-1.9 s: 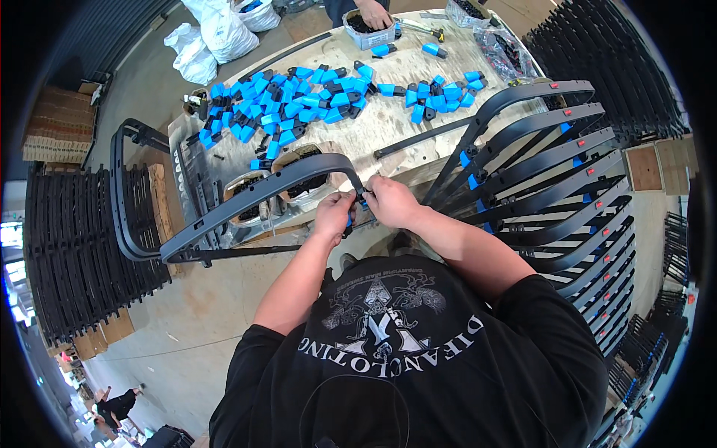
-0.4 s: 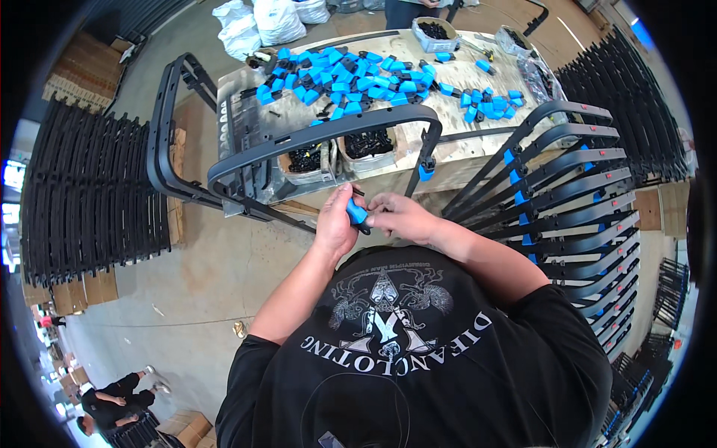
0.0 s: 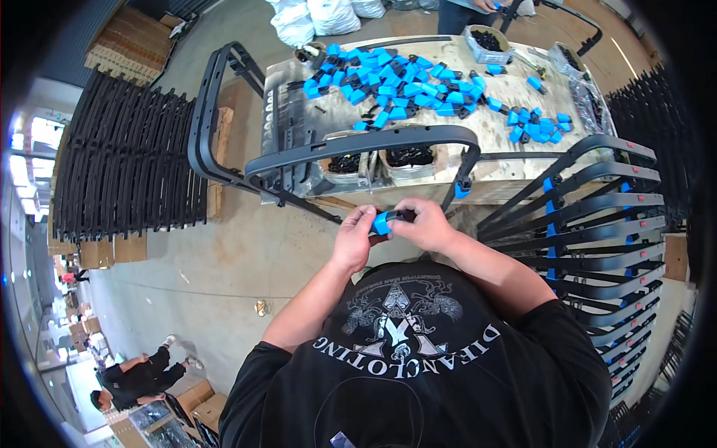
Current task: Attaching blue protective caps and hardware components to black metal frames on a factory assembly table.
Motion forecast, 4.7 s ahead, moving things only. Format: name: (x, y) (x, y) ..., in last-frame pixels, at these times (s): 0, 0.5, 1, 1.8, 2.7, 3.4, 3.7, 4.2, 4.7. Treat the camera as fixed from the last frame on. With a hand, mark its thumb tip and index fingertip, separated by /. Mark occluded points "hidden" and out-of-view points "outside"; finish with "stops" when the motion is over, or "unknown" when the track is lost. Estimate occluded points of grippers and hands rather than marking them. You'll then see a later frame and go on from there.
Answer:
blue and black plastic cap: (389, 222) (341, 238) (307, 239) (337, 260) (308, 226) (297, 211) (298, 211) (299, 210) (294, 221)
small black bolt: (353, 206) (314, 212) (283, 217) (294, 202) (281, 204) (278, 205) (282, 203) stops
left hand: (370, 209)/(379, 211) (324, 226)/(329, 226) (278, 219)/(283, 218) (289, 206)/(294, 204) (276, 203)/(278, 205) (270, 206)/(274, 205) (275, 204)/(281, 202) (285, 205)/(286, 206) (282, 207)/(284, 198)
right hand: (389, 228)/(396, 220) (328, 222)/(332, 232) (302, 236)/(302, 237) (330, 260)/(335, 263) (296, 227)/(307, 224) (286, 221)/(299, 213) (285, 220)/(301, 208) (290, 219)/(302, 207) (289, 219)/(293, 211)

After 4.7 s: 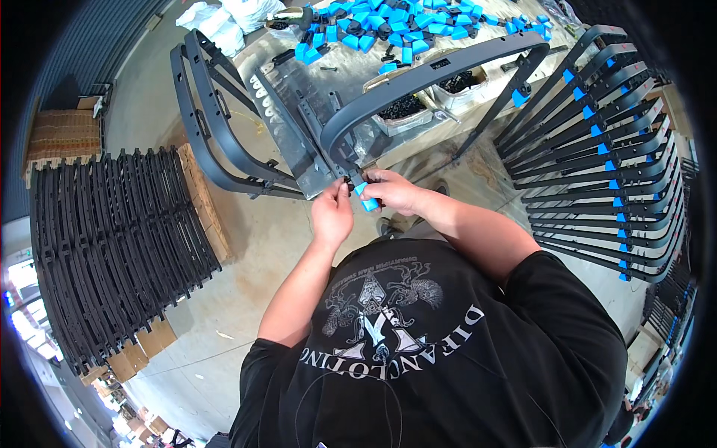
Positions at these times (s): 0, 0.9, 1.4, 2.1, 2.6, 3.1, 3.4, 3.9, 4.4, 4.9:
left hand: (345, 188)/(339, 178) (344, 186)/(340, 179) (341, 181)/(343, 187) (333, 177)/(342, 189) (335, 174)/(344, 185) (331, 174)/(338, 180) (336, 175)/(341, 182) (327, 173)/(336, 182) (339, 180)/(341, 179) (335, 177)/(336, 180)

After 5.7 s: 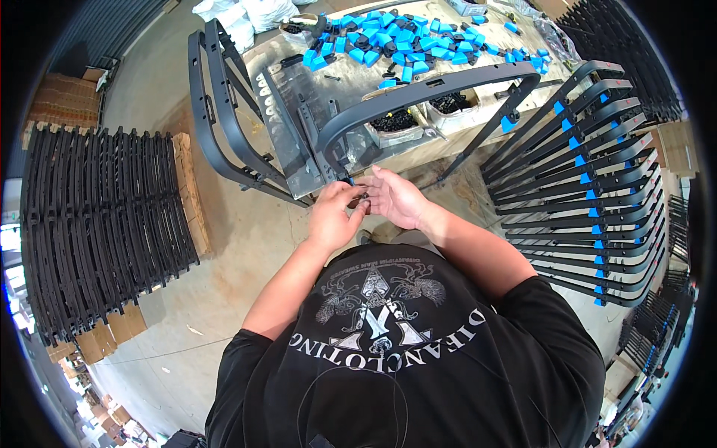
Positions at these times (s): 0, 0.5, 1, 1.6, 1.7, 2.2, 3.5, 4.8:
left hand: (362, 204)/(358, 191) (362, 210)/(357, 205) (338, 184)/(333, 188) (342, 183)/(334, 192) (342, 184)/(334, 193) (341, 184)/(334, 191) (343, 183)/(336, 190) (326, 218)/(324, 207)
right hand: (375, 168)/(355, 184) (366, 186)/(355, 192) (356, 179)/(356, 176) (351, 175)/(355, 183) (349, 172)/(355, 184) (352, 155)/(356, 183) (354, 163)/(360, 174) (412, 220)/(410, 216)

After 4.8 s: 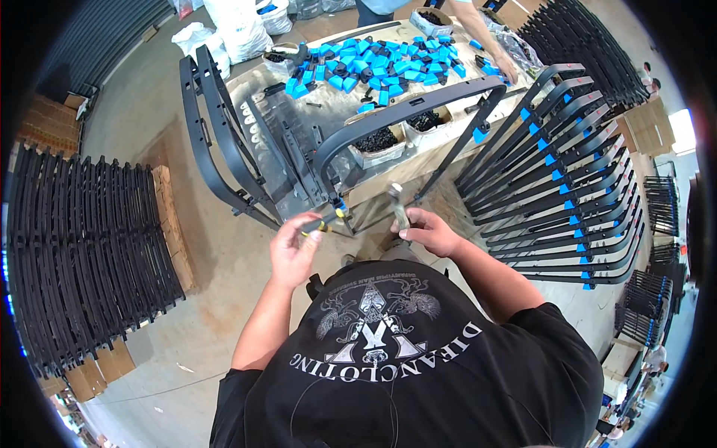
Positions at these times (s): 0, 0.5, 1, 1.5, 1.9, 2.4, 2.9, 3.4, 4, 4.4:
silver metal wrench: (399, 209) (387, 224) (398, 229) (392, 231) (350, 209) (349, 220) (358, 225) (350, 206) (349, 206) (358, 239)
left hand: (322, 235)/(319, 224) (317, 212)/(309, 211) (316, 209)/(310, 210) (315, 212)/(308, 207) (315, 206)/(307, 204) (321, 205)/(310, 210) stops
right hand: (402, 231)/(399, 228) (377, 228)/(379, 227) (388, 229)/(388, 231) (385, 235)/(387, 236) (353, 213)/(356, 204) (346, 213)/(351, 215) (341, 216)/(345, 219) (352, 223)/(353, 219) (353, 212)/(359, 207) (347, 222)/(351, 224)

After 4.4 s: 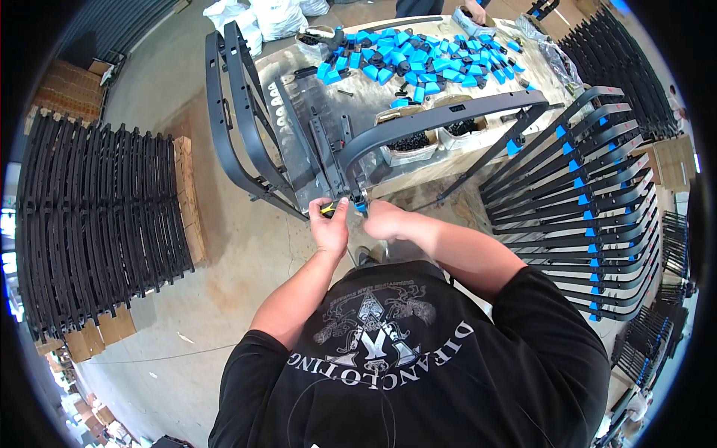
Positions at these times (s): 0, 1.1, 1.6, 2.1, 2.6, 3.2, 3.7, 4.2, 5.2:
silver metal wrench: (379, 237) (379, 245) (384, 240) (371, 199) (370, 200) (369, 204) (366, 202) (379, 217) (380, 205)
left hand: (342, 197)/(330, 200) (336, 199)/(326, 201) (338, 199)/(329, 201) (338, 197)/(330, 200) (338, 199)/(328, 201) (337, 198)/(324, 201) (336, 198)/(324, 201) (339, 197)/(322, 198) (350, 209)/(346, 211)
right hand: (369, 219)/(373, 220) (369, 222)/(376, 214) (372, 226)/(376, 228) (372, 223)/(379, 217) (372, 223)/(380, 204) (374, 223)/(378, 208) (374, 223)/(379, 208) (376, 232)/(383, 203) (377, 215)/(377, 210)

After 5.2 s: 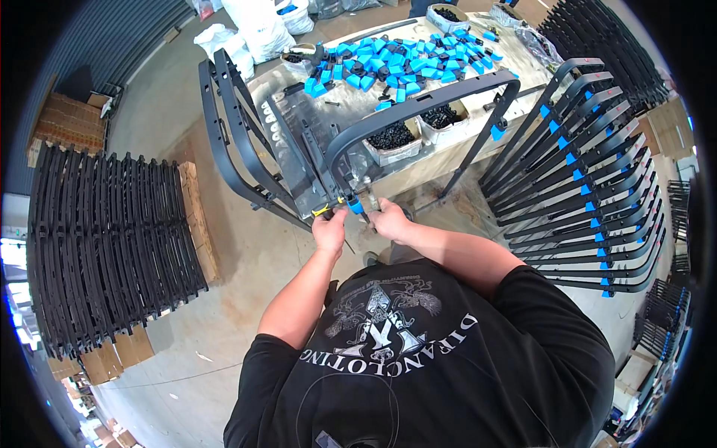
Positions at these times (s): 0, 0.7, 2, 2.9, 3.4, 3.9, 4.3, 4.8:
yellow and black T-handle hex key: (324, 211) (346, 218) (497, 124) (491, 136) (490, 129) (492, 125) stops
silver metal wrench: (373, 205) (458, 194) (484, 165) (499, 149) (501, 149) (498, 158) (497, 164) (486, 141)
left hand: (345, 211)/(341, 214) (350, 226)/(348, 220) (494, 136)/(480, 134) (500, 131)/(499, 135) (501, 130)/(500, 134) (499, 139)/(493, 138) (495, 147)/(490, 154) (504, 139)/(501, 148)
right hand: (371, 215)/(372, 210) (451, 201)/(455, 188) (504, 116)/(495, 121) (496, 123)/(486, 132) (498, 118)/(487, 126) (498, 114)/(495, 129) stops

